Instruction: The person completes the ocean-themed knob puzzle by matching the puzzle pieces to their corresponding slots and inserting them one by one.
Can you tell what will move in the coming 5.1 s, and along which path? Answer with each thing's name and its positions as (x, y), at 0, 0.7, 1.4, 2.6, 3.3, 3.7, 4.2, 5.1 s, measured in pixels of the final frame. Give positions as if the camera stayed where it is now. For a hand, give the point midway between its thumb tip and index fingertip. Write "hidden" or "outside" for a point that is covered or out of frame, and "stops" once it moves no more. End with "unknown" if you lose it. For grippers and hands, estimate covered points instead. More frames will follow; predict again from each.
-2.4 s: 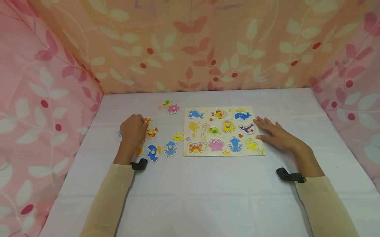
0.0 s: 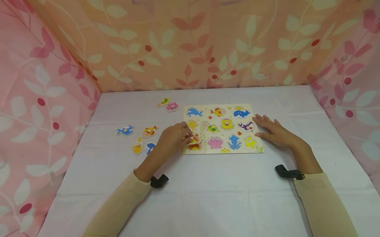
left hand: (191, 141) (196, 145) (194, 144) (194, 145) (192, 145) (177, 138) (153, 130) (148, 132)

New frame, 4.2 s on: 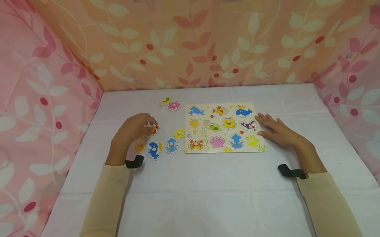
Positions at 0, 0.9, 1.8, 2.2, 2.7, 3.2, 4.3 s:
yellow and red fish puzzle piece: (152, 130) (152, 130) (150, 128) (150, 127) (149, 129) (149, 128) (163, 125)

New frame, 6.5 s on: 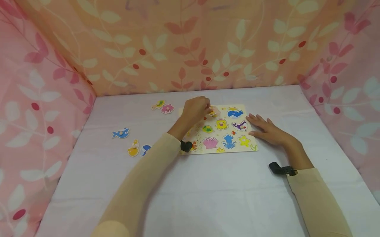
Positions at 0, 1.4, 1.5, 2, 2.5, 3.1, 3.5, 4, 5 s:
left hand: (210, 111) (214, 110) (213, 110) (213, 111) (213, 110) (214, 110) (213, 104) (208, 105) (184, 112)

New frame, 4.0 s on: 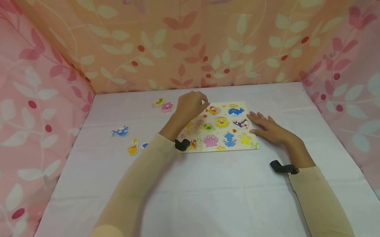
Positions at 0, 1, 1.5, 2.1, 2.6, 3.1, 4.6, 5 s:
left hand: (208, 103) (183, 111) (165, 108) (134, 112) (118, 118) (116, 130) (118, 134) (119, 132)

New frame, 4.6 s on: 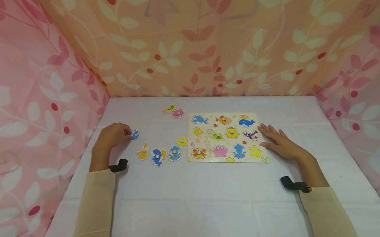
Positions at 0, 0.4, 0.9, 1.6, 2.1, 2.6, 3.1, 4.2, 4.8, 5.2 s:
light blue dolphin puzzle piece: (134, 135) (133, 136) (135, 136) (135, 137) (136, 139) (137, 139) (137, 139) (137, 137) (140, 132) (148, 132)
left hand: (130, 137) (131, 136) (133, 137) (134, 136) (134, 136) (134, 138) (134, 139) (133, 138) (135, 134) (145, 133)

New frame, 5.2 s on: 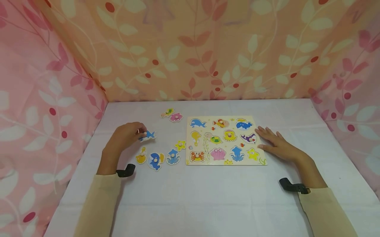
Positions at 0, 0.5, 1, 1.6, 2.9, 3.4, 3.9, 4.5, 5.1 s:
light blue dolphin puzzle piece: (146, 135) (165, 130) (181, 127) (195, 124) stops
left hand: (144, 136) (163, 131) (178, 128) (191, 123) (197, 122) (197, 122) (197, 122) (196, 120) (187, 118)

